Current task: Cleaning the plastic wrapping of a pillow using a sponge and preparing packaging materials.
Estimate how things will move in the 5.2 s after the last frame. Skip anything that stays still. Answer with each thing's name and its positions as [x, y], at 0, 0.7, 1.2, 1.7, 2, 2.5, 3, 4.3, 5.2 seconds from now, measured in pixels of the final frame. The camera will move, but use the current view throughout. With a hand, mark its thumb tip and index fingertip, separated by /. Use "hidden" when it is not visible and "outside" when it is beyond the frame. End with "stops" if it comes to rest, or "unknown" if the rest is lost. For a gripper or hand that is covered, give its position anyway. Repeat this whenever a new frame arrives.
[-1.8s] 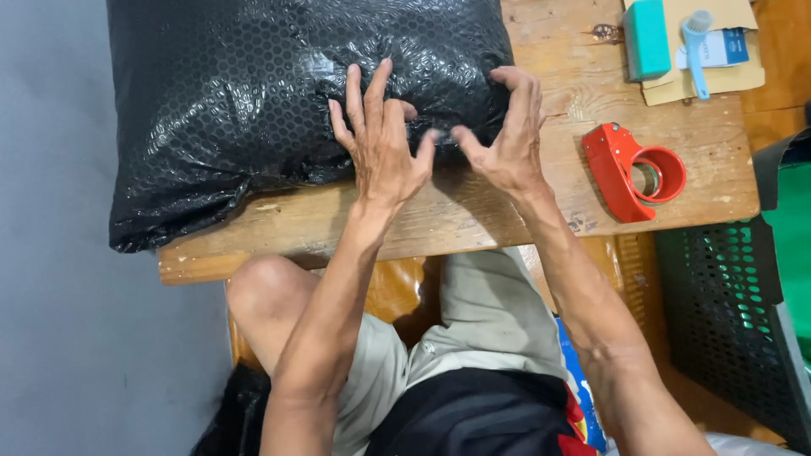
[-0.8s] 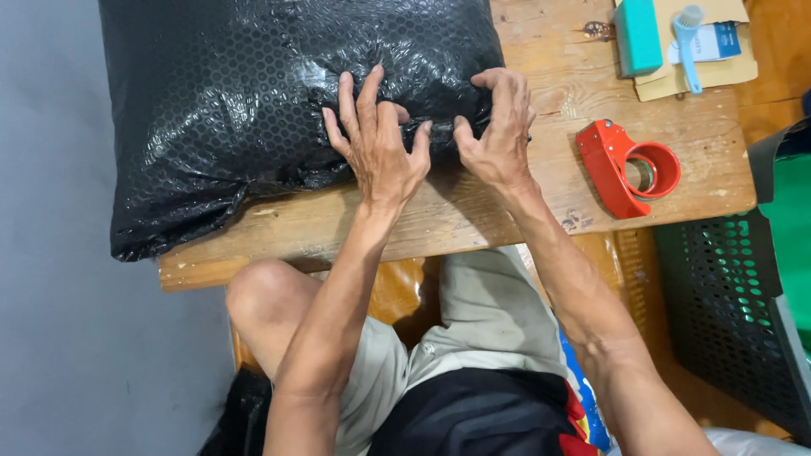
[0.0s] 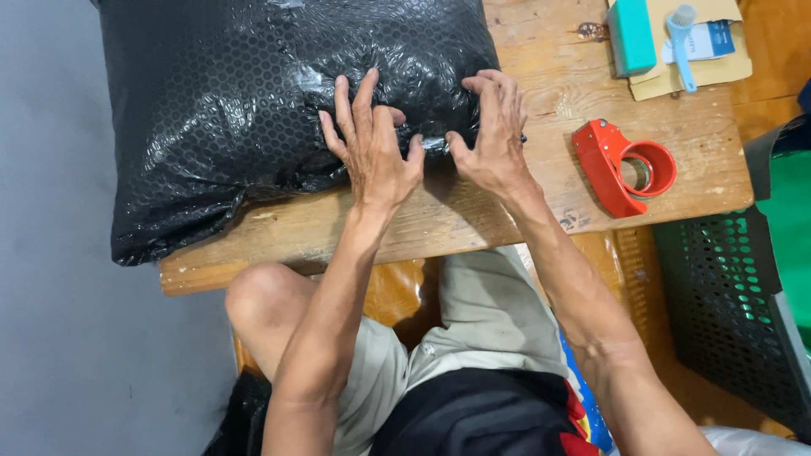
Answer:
pillow wrapped in black bubble wrap: [294, 81] [304, 73] [363, 65] [360, 73] [371, 85] stops
red tape dispenser: [620, 168] [620, 168] [620, 168] [623, 150] [597, 198] [505, 260] [496, 267] [488, 273] [501, 285]
left hand: [416, 140]/[401, 126] [199, 100]/[150, 103] [380, 147]/[342, 110] [415, 140]/[411, 140] [459, 173]/[459, 156] [482, 196]/[462, 186] [478, 207]/[460, 192] [460, 202]/[447, 180] [509, 246]/[541, 223]
right hand: [448, 135]/[466, 82] [438, 135]/[502, 65] [563, 127]/[619, 83] [589, 169]/[625, 164] [576, 210]/[585, 203] [491, 270]/[489, 265] [484, 278]/[485, 272] [473, 303]/[482, 282] [482, 288]/[487, 280]

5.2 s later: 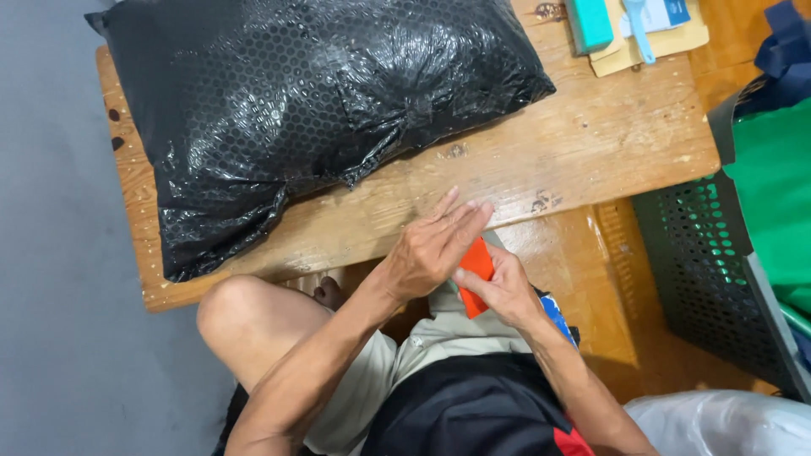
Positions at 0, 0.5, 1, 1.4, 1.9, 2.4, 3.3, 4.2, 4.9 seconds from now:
red tape dispenser: [474, 274] [589, 143] [570, 162] stops
strip of clear tape: hidden hidden [456, 182] [463, 194] [458, 215] [393, 174] [346, 151] stops
left hand: [468, 232]/[496, 207] [415, 215]/[433, 140] [371, 209]/[425, 140] [387, 237]/[430, 159] [452, 229]/[400, 155] [352, 142]/[351, 137] [351, 144]/[335, 139] [343, 140]/[319, 126] [355, 146]/[321, 121]
right hand: [456, 278]/[462, 270] [554, 167]/[598, 157] [500, 185]/[512, 153] [473, 202]/[491, 166] [470, 217]/[492, 180] [412, 183]/[429, 119] [363, 149]/[384, 97] [357, 130]/[392, 83] [363, 142]/[390, 88]

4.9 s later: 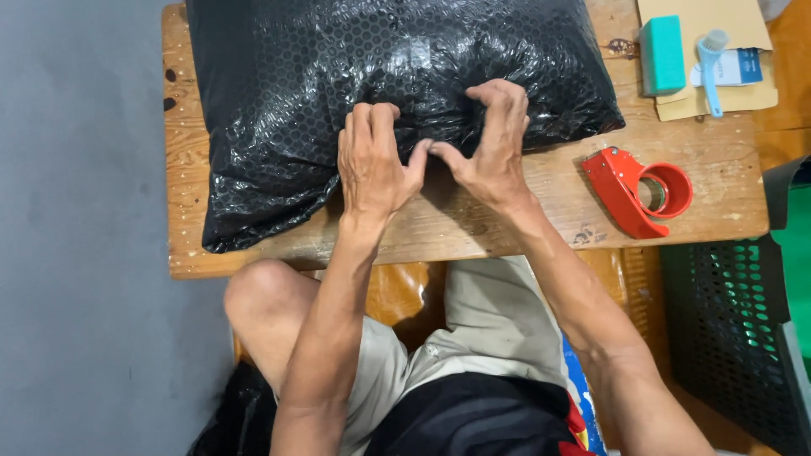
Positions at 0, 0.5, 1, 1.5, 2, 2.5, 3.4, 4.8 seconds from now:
red tape dispenser: [635, 191] [635, 191] [635, 191] [635, 191] [635, 191] [640, 179] [516, 262] [524, 279]
left hand: [422, 143]/[397, 114] [413, 149]/[395, 114] [411, 133]/[394, 113] [411, 153]/[396, 115] [357, 162]/[371, 134] [428, 200]/[423, 167] [512, 216]/[489, 189] [529, 237]/[552, 228]
right hand: [431, 140]/[470, 90] [427, 134]/[466, 91] [445, 131]/[465, 93] [447, 141]/[462, 104] [551, 145]/[593, 126] [607, 199]/[650, 192] [506, 275]/[507, 265] [500, 299]/[512, 292]

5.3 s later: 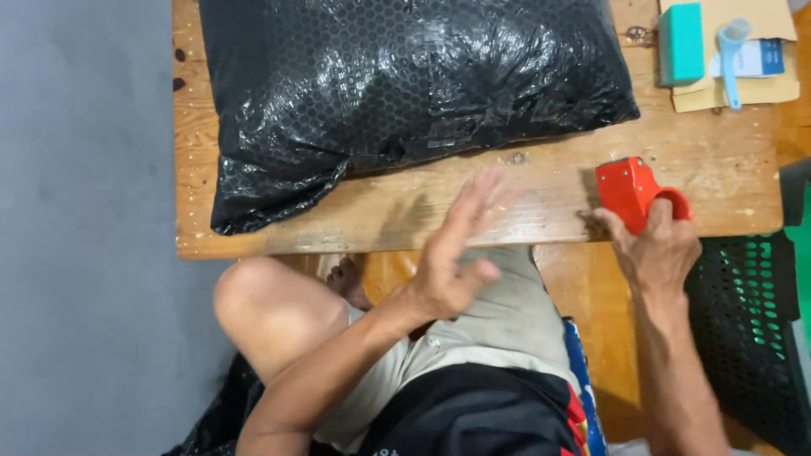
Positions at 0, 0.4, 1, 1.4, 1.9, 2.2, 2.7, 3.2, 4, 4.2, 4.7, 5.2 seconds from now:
pillow wrapped in black bubble wrap: [413, 58] [413, 58] [413, 58] [413, 58] [413, 58] [385, 54] [389, 45] [386, 48] [384, 50] [384, 53] [388, 51] [382, 48]
red tape dispenser: [635, 195] [654, 181] [635, 178] stops
strip of clear tape: hidden [436, 207] [421, 225] [415, 232] [422, 210] [365, 185] [315, 200] [352, 205] [327, 211] [324, 209] [310, 197] [300, 186]
left hand: [496, 267]/[486, 178] [368, 241]/[405, 172] [386, 330]/[389, 194] [422, 317]/[375, 200] [317, 205]/[294, 189] [278, 196]/[269, 195] [274, 189]/[265, 193] [291, 181]/[291, 183] [291, 182]/[288, 186] [288, 180]/[287, 184] [289, 174]/[286, 182] [287, 170]/[284, 177]
right hand: [598, 210]/[653, 216] [625, 196]/[680, 173] [439, 226]/[444, 197] [425, 227]/[441, 202] [428, 212]/[450, 155] [368, 187]/[368, 132] [329, 200]/[321, 151] [358, 202]/[379, 144] [345, 212]/[344, 152] [341, 204]/[344, 147] [324, 198]/[330, 141] [314, 192]/[322, 137]

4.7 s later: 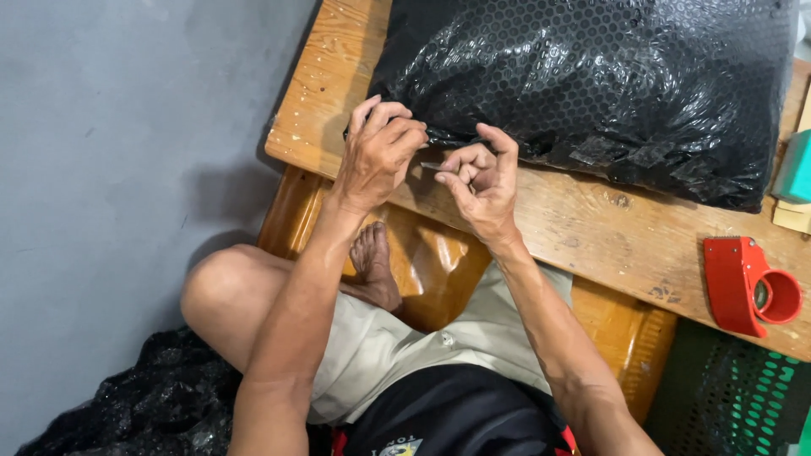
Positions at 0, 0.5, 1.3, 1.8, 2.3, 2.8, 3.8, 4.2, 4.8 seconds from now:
pillow wrapped in black bubble wrap: [583, 71] [578, 65] [576, 60] [585, 58] [587, 64] [583, 64] [579, 54] stops
strip of clear tape: [431, 166] [426, 151] [457, 70] [497, 30] [487, 40] [461, 144] [462, 113] [451, 161] [437, 155]
left hand: [427, 135]/[420, 141] [428, 131]/[420, 136] [421, 136]/[427, 126] [415, 151]/[419, 150] [416, 140]/[414, 138] [421, 119]/[412, 124] [425, 133]/[431, 133] [432, 131]/[431, 129] [431, 132]/[423, 132]
right hand: [440, 173]/[484, 124] [433, 163]/[479, 116] [444, 116]/[467, 90] [407, 122]/[478, 54] [415, 112]/[448, 75] [461, 173]/[533, 133] [453, 142]/[476, 131] [461, 170]/[523, 123] [450, 161]/[505, 108]

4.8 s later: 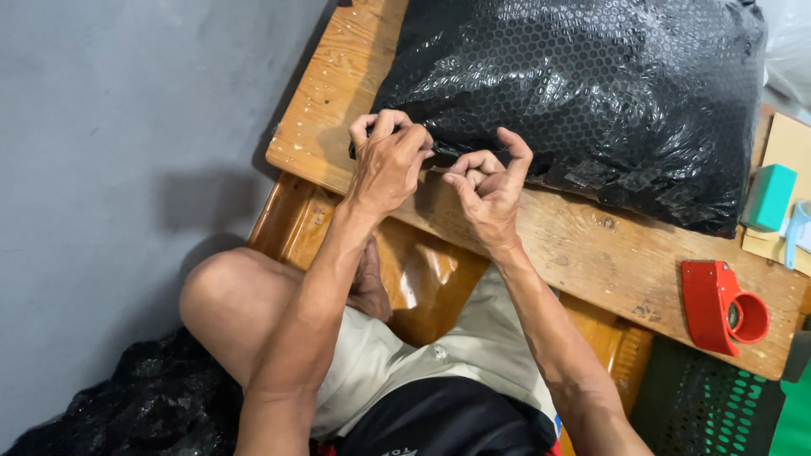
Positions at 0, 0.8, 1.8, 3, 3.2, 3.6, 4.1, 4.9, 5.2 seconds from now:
pillow wrapped in black bubble wrap: [579, 90] [579, 89] [585, 85] [578, 87] [578, 86] [587, 87] [580, 86] [585, 86] [591, 74]
strip of clear tape: [438, 170] [433, 146] [434, 137] hidden hidden hidden hidden hidden hidden
left hand: [433, 148]/[427, 146] [433, 150]/[425, 139] [430, 135]/[422, 125] [424, 122]/[404, 123] [423, 121]/[403, 123] [428, 144]/[406, 120] [429, 147]/[404, 117] [396, 166]/[383, 126] [423, 198]/[400, 151]
right hand: [449, 176]/[506, 131] [441, 149]/[493, 122] [433, 133]/[491, 100] [423, 132]/[479, 100] [424, 138]/[478, 99] [438, 143]/[483, 102] [445, 148]/[481, 102] [439, 144]/[489, 83] [467, 180]/[507, 117]

